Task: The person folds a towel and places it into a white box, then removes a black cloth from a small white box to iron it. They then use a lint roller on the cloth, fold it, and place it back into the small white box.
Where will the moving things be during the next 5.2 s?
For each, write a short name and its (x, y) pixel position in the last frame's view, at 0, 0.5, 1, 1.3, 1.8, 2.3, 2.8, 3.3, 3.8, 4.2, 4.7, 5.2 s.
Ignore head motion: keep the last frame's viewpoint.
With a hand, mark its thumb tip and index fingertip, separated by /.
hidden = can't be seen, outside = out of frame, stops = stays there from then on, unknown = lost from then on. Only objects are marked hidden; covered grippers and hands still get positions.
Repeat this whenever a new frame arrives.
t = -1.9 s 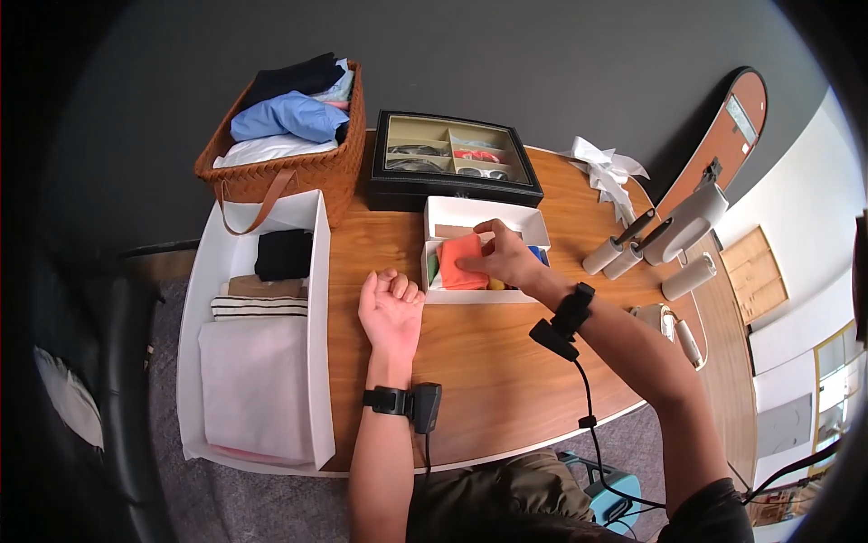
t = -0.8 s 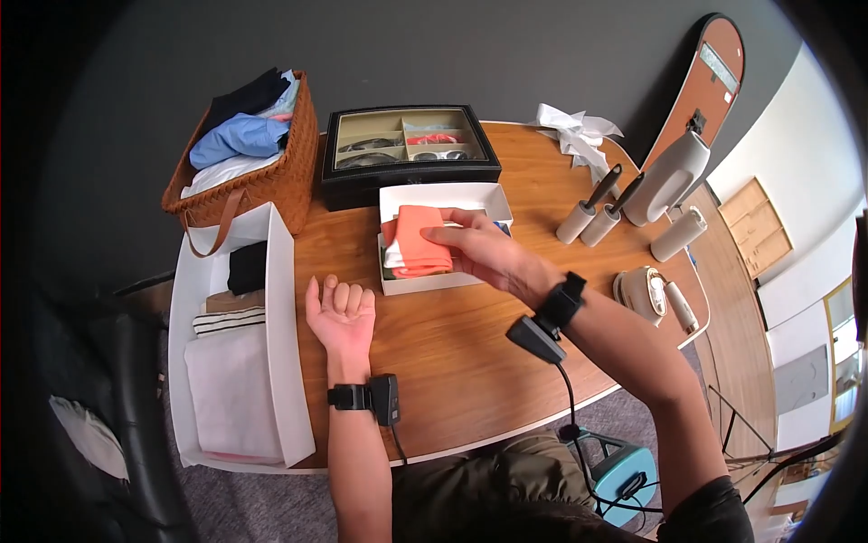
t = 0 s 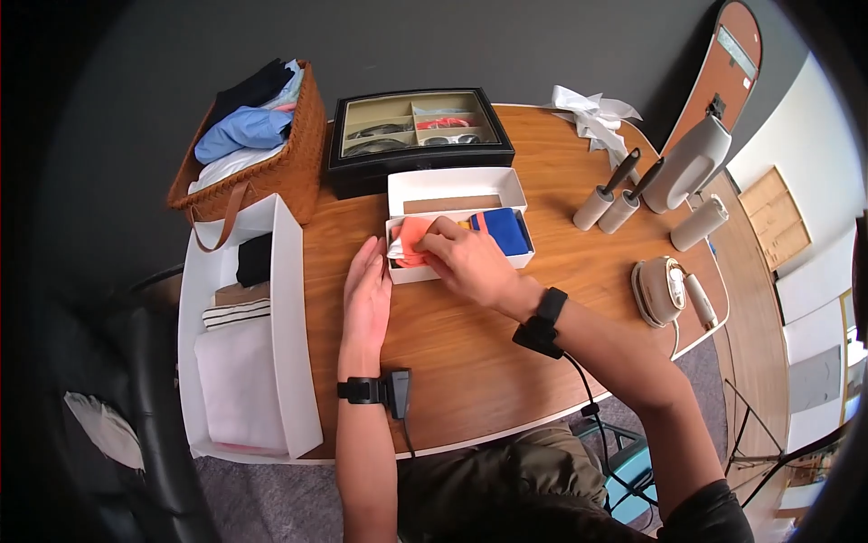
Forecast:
black arm sleeve: (255, 259) (255, 259) (255, 259) (255, 259) (255, 259) (255, 259) (252, 253) (216, 260) (557, 242) (551, 241) (537, 319) (513, 358)
left hand: (375, 256)/(376, 236) (395, 265)/(382, 238) (390, 256)/(387, 236) (410, 269)/(389, 238) (405, 268)/(400, 243) (355, 259)/(359, 247) (358, 254)/(359, 244) (334, 257)/(348, 237) (338, 264)/(348, 252) (343, 282)/(350, 273) (468, 319)/(495, 303) (476, 347)/(514, 333)
right hand: (433, 263)/(427, 251) (457, 283)/(445, 262) (511, 289)/(517, 232) (520, 294)/(519, 246) (436, 311)/(420, 254) (343, 270)/(341, 244) (268, 305)/(270, 293) (232, 262)/(231, 247) (574, 225)/(573, 204) (570, 229)/(572, 219) (565, 297)/(564, 281) (510, 401)/(518, 363)

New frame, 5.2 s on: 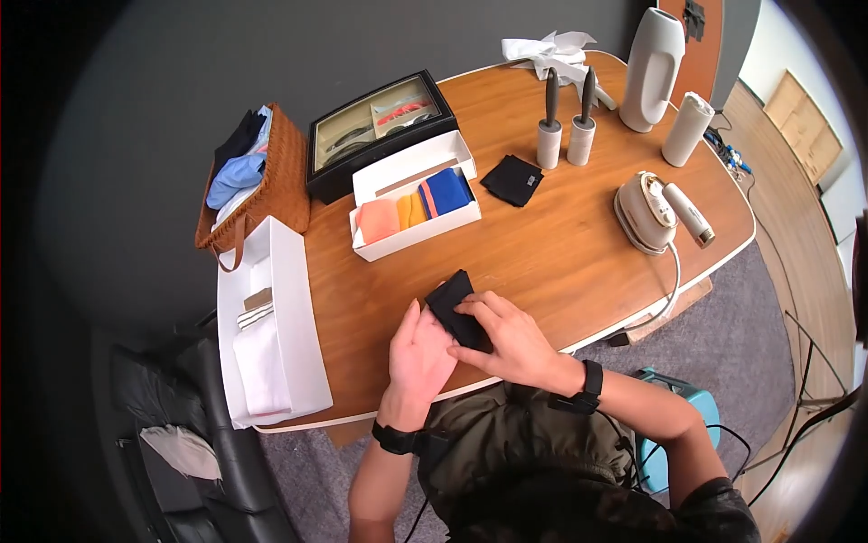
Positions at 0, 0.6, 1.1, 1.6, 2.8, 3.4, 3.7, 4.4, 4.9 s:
black arm sleeve: (456, 307) (460, 326) (475, 312) (475, 307) (452, 307) (470, 308) stops
left hand: (417, 300)/(459, 284) (439, 320)/(450, 303) (436, 329)/(414, 300) (443, 325)/(430, 299) (367, 321)/(358, 298) (365, 338)/(357, 319) (447, 357)/(424, 319) (429, 360)/(403, 324) (388, 337)/(368, 327)
right hand: (460, 349)/(464, 312) (491, 299)/(486, 302) (517, 295)/(519, 288) (514, 301)/(508, 288) (517, 300)/(512, 294) (561, 285)/(560, 265) (482, 354)/(472, 304) (537, 314)/(542, 269) (582, 288)/(590, 263)

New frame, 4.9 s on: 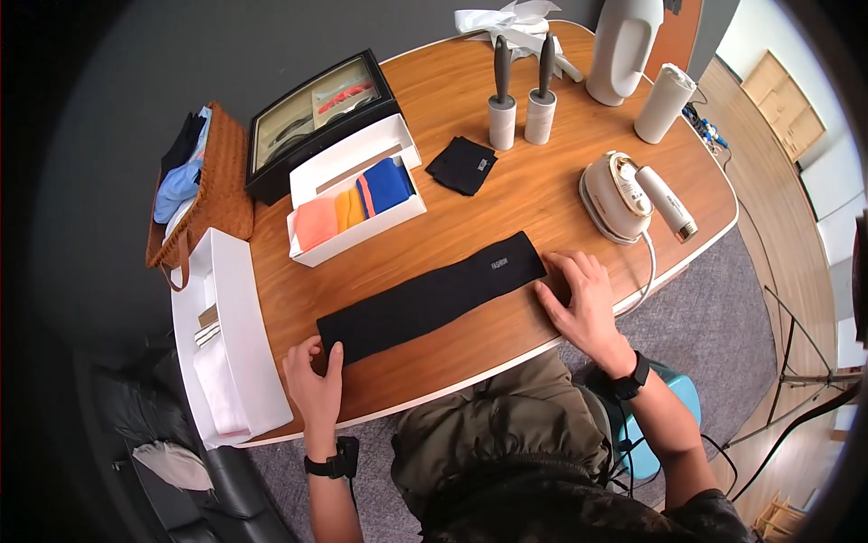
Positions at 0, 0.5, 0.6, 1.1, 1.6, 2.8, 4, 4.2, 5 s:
black arm sleeve: (431, 300) (432, 299) (432, 299) (428, 302) (429, 319) stops
white and gold handheld iron: (624, 197) (624, 197) (624, 197) (624, 197) (624, 197) (624, 197) (624, 197) (624, 197) (656, 182)
right hand: (541, 287)/(550, 259) (532, 277)/(534, 248) (533, 278)/(534, 247) (539, 276)/(533, 251) (590, 267)/(594, 241) (669, 250)/(696, 211) (617, 162)/(626, 121) (640, 191)/(641, 144) (679, 203)/(672, 205)

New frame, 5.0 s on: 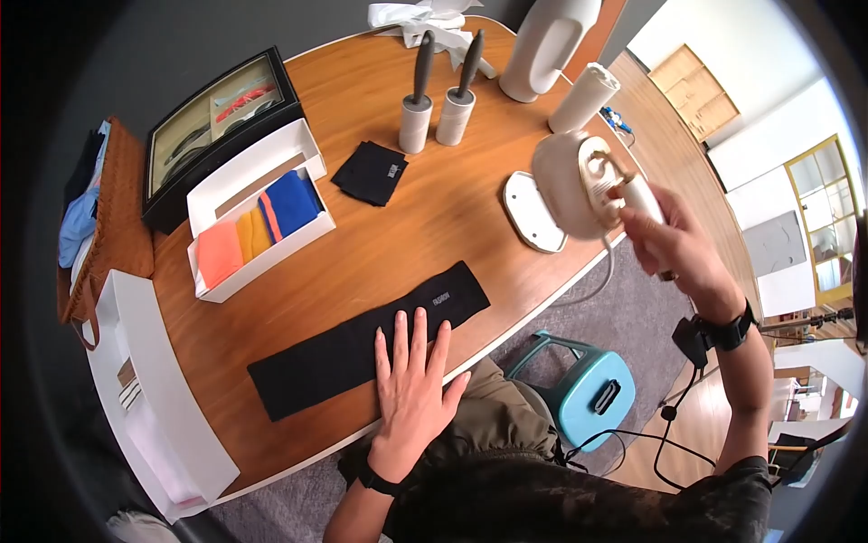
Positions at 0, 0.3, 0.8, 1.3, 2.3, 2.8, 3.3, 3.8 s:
white and gold handheld iron: (587, 185) (485, 295) (451, 278) (452, 266) (469, 291) (485, 278) (462, 306) (464, 316)
left hand: (464, 373)/(444, 325) (450, 375)/(433, 335) stops
right hand: (619, 209)/(608, 209) (521, 302)/(527, 321) (462, 288)/(481, 304) (462, 273)/(481, 292) (488, 298)/(503, 317) (504, 280)/(515, 298) (479, 324)/(499, 325) (480, 339)/(488, 341)

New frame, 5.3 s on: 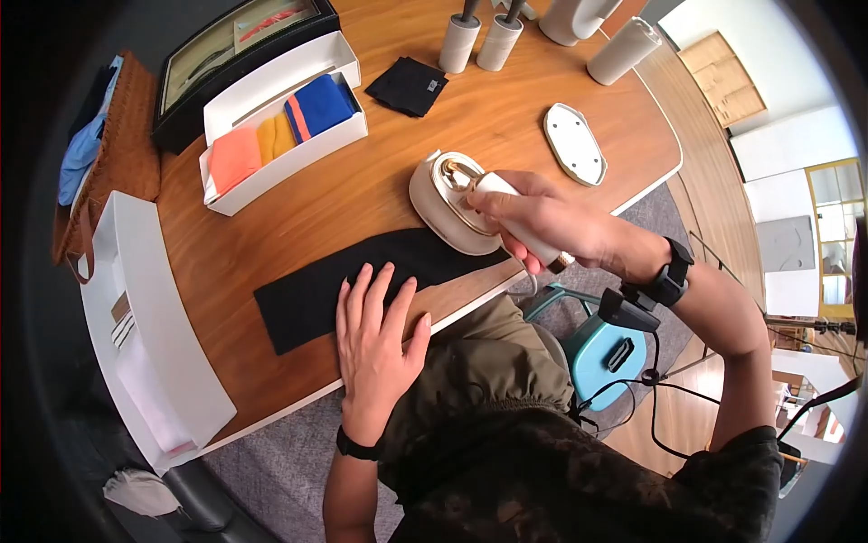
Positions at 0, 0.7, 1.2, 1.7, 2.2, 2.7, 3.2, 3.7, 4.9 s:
white and gold handheld iron: (462, 201) (477, 176) (463, 201) (456, 209) (455, 209) (453, 210) stops
right hand: (475, 199)/(485, 224) (491, 169)/(498, 192) (502, 220)/(498, 224) (483, 214)/(488, 220) (477, 212)/(489, 226) (476, 213)/(483, 226) (490, 224)/(478, 229) (485, 231)/(479, 235) (474, 215)/(488, 230)

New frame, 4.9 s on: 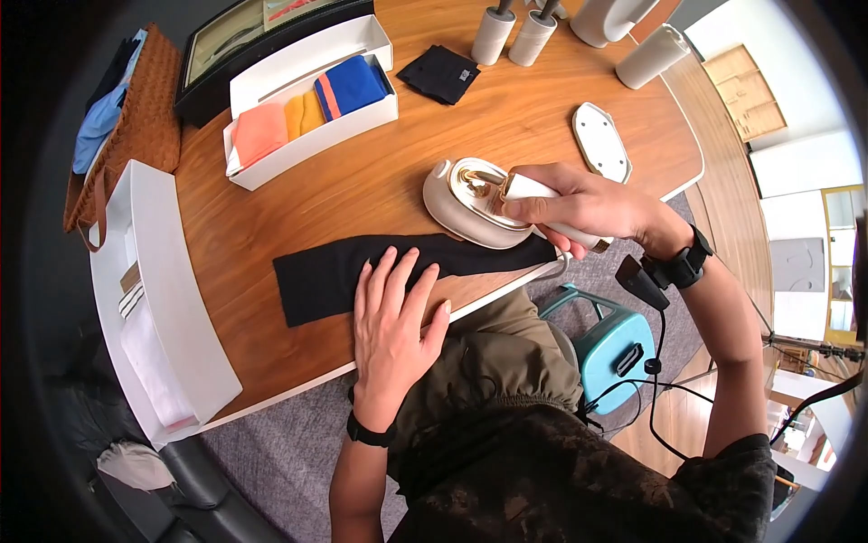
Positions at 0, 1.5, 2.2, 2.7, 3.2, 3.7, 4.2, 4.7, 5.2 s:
white and gold handheld iron: (480, 201) (479, 205) (478, 205) (477, 204) (478, 207) (498, 183) (477, 244) (485, 228) (509, 236)
right hand: (506, 202)/(516, 220) (504, 208)/(504, 219) (507, 211)/(507, 219) (504, 206)/(506, 218) (507, 207)/(521, 225) (522, 187)/(537, 206) (525, 286)/(521, 268) (510, 244)/(523, 254) (538, 255)/(531, 253)

